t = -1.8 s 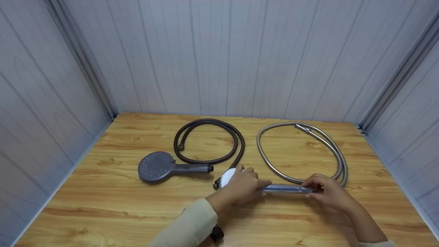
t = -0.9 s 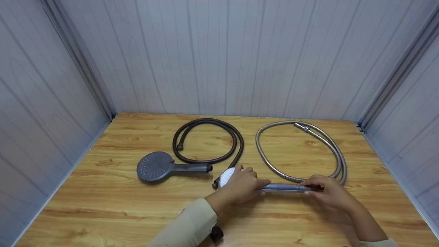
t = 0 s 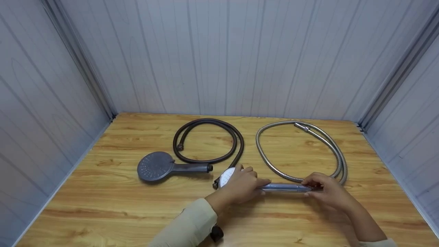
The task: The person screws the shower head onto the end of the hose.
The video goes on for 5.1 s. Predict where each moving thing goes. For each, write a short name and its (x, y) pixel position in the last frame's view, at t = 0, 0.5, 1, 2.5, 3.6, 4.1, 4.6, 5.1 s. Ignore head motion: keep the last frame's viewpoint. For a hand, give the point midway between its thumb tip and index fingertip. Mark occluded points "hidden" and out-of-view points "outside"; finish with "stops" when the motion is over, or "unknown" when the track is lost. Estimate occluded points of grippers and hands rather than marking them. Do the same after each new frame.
chrome shower head with white face: (265, 187) (265, 188) (265, 187) (266, 186) (275, 186) (281, 186) (286, 186) (289, 186)
left hand: (266, 187) (266, 187) (266, 187) (267, 185) (275, 186) (282, 186) (287, 186) (290, 187)
right hand: (300, 188) (299, 189) (300, 188) (301, 187) (311, 188) (317, 188) (321, 187) (324, 187)

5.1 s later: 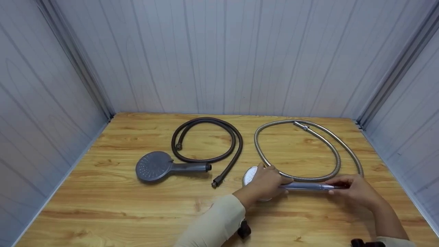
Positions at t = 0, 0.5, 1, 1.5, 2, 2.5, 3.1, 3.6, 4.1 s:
left hand: (290, 186) (294, 186) (295, 183) (293, 184) (291, 180) (289, 173) (281, 170) (273, 167) (267, 167)
right hand: (324, 185) (327, 185) (330, 183) (329, 184) (327, 185) (324, 181) (320, 179) (315, 180) (306, 179)

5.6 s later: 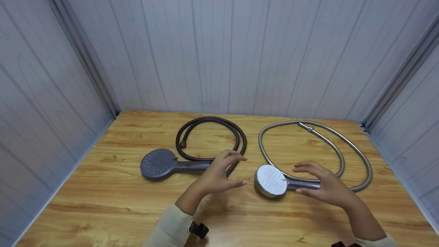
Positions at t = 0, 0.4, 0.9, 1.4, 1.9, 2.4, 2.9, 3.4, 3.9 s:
left hand: (246, 170) (239, 170) (230, 169) (220, 170) (214, 171) (209, 172) (203, 173) (196, 171) (188, 171)
right hand: (291, 180) (286, 181) (280, 182) (273, 184) (269, 183) (265, 184) (259, 184) (252, 185) (246, 187)

